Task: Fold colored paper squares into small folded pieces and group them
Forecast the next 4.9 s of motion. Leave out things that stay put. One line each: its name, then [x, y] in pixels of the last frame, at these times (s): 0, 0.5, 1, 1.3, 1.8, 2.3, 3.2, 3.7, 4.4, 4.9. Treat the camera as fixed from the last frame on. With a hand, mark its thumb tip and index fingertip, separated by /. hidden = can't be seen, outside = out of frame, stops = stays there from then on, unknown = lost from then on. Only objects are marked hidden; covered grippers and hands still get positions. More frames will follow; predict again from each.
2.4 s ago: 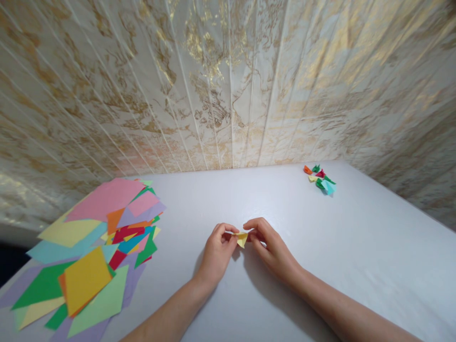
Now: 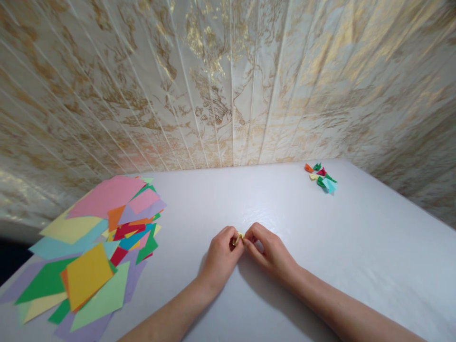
left hand: [241, 240]/[237, 248] [244, 234]/[242, 240] [243, 235]/[241, 241] [249, 241]/[246, 244] [250, 242]/[247, 245] [246, 236]/[239, 238] [247, 238]/[244, 244] [242, 237]/[241, 245] [241, 232]/[241, 249] [245, 237]/[244, 245]
right hand: [247, 241]/[247, 246] [247, 235]/[247, 238] [249, 234]/[251, 239] [249, 233]/[251, 238] [248, 231]/[252, 236] [249, 233]/[250, 238] [247, 230]/[252, 237] [252, 232]/[254, 234] stops

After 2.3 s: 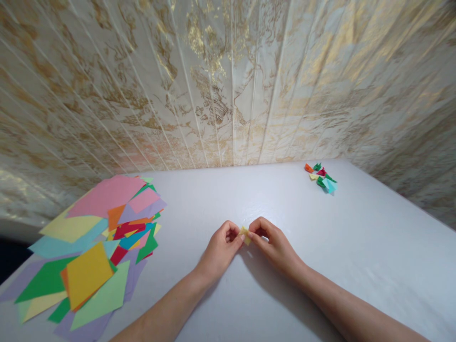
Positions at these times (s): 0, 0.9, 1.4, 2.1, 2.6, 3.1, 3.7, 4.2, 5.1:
left hand: [246, 235]/[239, 238] [247, 238]/[244, 243] [242, 237]/[241, 244] [241, 231]/[241, 249] [245, 236]/[244, 245] [243, 239]/[244, 244] [239, 243]/[242, 247] [247, 235]/[246, 244] [244, 232]/[241, 248]

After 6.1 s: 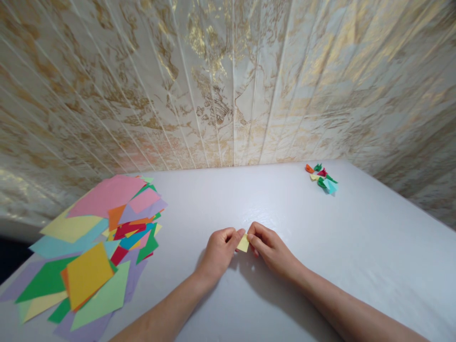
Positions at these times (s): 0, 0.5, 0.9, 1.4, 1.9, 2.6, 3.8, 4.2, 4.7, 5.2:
small pale yellow folded paper: [243, 243] [246, 232] [248, 231] [245, 240] [245, 236] [244, 239] stops
left hand: [244, 229]/[235, 250] [238, 228]/[235, 241] [239, 240]/[248, 236] [240, 241]/[244, 244] [241, 241]/[243, 242] [238, 237]/[239, 242] [238, 237]/[237, 241] [237, 235]/[237, 239] [237, 234]/[236, 238] [226, 236]/[236, 237]
right hand: [247, 236]/[252, 247] [252, 229]/[257, 239] [255, 232]/[259, 240] [256, 242]/[246, 241] [253, 239]/[245, 237] [250, 236]/[250, 241] [252, 235]/[251, 238] [251, 233]/[251, 236] [252, 235]/[250, 237] [253, 238]/[249, 242]

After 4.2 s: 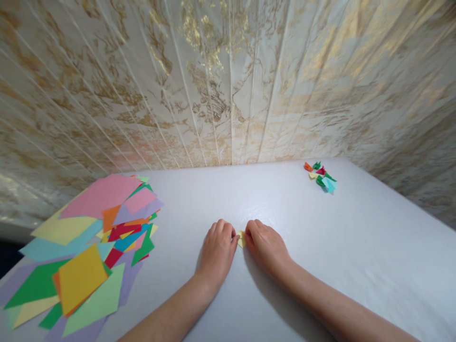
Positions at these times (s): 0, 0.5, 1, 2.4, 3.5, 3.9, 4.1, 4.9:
left hand: [235, 235]/[235, 240] [235, 234]/[235, 238] [224, 237]/[234, 237] [231, 244]/[243, 232] [238, 250]/[242, 239] [239, 249]/[243, 238] [236, 244]/[243, 238] [240, 233]/[242, 244]
right hand: [249, 233]/[249, 236] [250, 234]/[249, 237] [252, 238]/[247, 242] [257, 245]/[249, 246] [249, 230]/[243, 235] [252, 224]/[247, 233] [250, 227]/[244, 238] [245, 237]/[243, 240]

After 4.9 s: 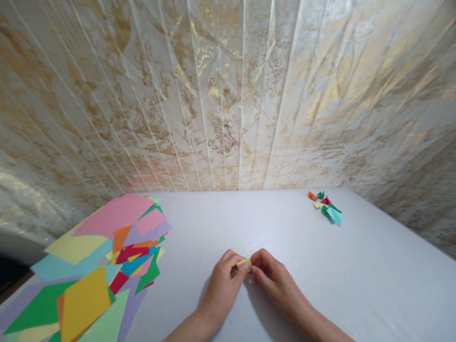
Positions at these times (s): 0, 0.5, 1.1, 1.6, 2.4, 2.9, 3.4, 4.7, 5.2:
small pale yellow folded paper: [244, 263] [245, 260] [247, 262] [249, 260] [247, 261] [248, 264] [249, 265] [252, 269] [251, 268]
left hand: [248, 262]/[250, 275] [243, 255]/[242, 260] [244, 261]/[244, 260] [250, 262]/[248, 262] [248, 263]/[248, 266] [250, 267]/[246, 278] [248, 263]/[246, 273] [244, 272]/[255, 270] [243, 272]/[254, 273]
right hand: [252, 268]/[250, 270] [257, 270]/[250, 267] [251, 261]/[253, 269] [252, 257]/[256, 264] [249, 259]/[254, 271] [249, 266]/[254, 278] [254, 264]/[256, 274] [261, 282]/[254, 279] [248, 295]/[245, 274]

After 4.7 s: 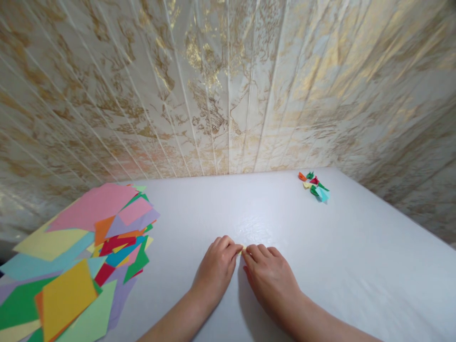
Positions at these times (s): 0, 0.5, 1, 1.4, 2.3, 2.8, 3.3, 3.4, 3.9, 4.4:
left hand: [235, 253]/[247, 251] [235, 253]/[246, 253] [240, 257]/[245, 254] [241, 252]/[245, 250] [244, 248]/[241, 252] [242, 247]/[244, 255] [244, 247]/[242, 250] [244, 247]/[241, 250] [241, 249]/[240, 250] [241, 252]/[240, 251]
right hand: [252, 260]/[245, 259] [240, 273]/[237, 254] [252, 263]/[250, 262] [254, 251]/[248, 250] [248, 246]/[247, 248] [246, 245]/[247, 249] [247, 249]/[241, 249] [245, 249]/[239, 249] [245, 252]/[238, 250] [246, 256]/[240, 251]

